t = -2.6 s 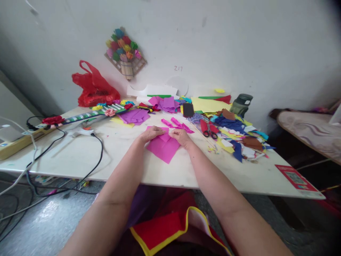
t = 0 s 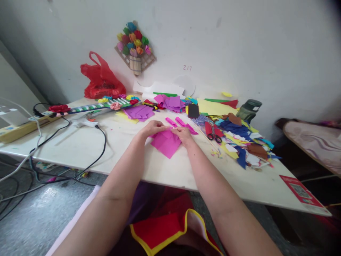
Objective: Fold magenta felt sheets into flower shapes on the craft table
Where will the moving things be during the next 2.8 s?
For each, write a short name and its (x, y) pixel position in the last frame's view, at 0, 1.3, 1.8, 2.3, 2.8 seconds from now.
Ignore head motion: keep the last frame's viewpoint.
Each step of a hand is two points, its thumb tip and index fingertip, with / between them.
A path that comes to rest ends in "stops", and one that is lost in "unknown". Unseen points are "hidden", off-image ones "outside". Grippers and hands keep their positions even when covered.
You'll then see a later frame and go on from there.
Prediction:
creased magenta square sheet: (167, 143) (169, 135) stops

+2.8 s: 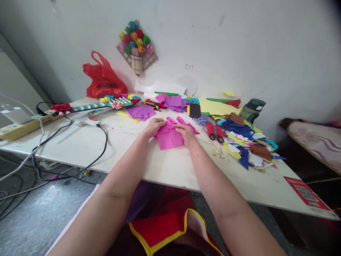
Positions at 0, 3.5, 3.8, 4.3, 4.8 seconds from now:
right hand: (175, 129)/(173, 126) (172, 128)/(176, 132) (175, 125)/(173, 127) (173, 126)/(176, 133) (173, 126)/(175, 132)

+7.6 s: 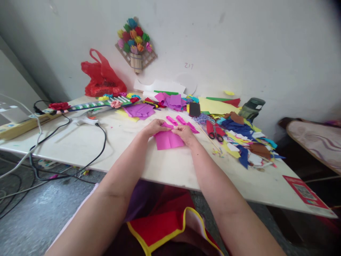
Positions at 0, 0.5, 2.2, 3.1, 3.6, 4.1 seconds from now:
creased magenta square sheet: (169, 139) (168, 138) (171, 134) (171, 132) stops
left hand: (172, 130)/(167, 130) (172, 128)/(168, 128) (170, 128)/(165, 127) (170, 124)/(162, 127) (167, 123)/(164, 125) (166, 122)/(164, 125)
right hand: (171, 130)/(175, 133) (171, 129)/(177, 134) (179, 121)/(178, 125) (173, 126)/(175, 129) (172, 127)/(177, 130) (173, 126)/(180, 131)

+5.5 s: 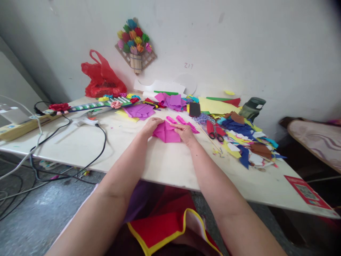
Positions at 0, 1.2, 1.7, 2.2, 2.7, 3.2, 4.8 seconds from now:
left hand: (165, 122)/(163, 123) (169, 122)/(164, 126) (169, 122)/(165, 126) (170, 123)/(165, 127) (170, 122)/(166, 127) (170, 123)/(166, 127) (172, 124)/(165, 128)
right hand: (174, 130)/(169, 125) (172, 127)/(174, 131) (174, 124)/(174, 128) (172, 126)/(177, 132) (171, 126)/(178, 133) unknown

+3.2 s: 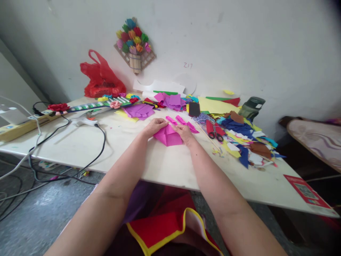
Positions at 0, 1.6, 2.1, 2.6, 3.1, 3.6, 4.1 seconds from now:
creased magenta square sheet: (169, 136) (170, 136) (168, 125) (169, 126) (168, 130) stops
left hand: (169, 123)/(166, 127) (171, 124)/(165, 128) (161, 113)/(158, 120) (166, 116)/(163, 119) (167, 122)/(163, 123) (167, 125)/(163, 125) (168, 126)/(164, 125)

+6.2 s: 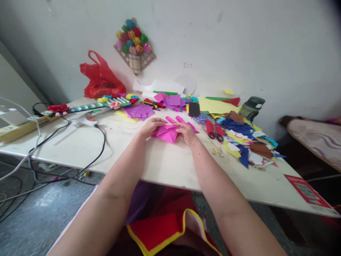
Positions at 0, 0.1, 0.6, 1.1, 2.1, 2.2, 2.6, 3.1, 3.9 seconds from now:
right hand: (176, 131)/(172, 126) (176, 131)/(172, 125) (176, 129)/(172, 126) (179, 121)/(174, 126) unknown

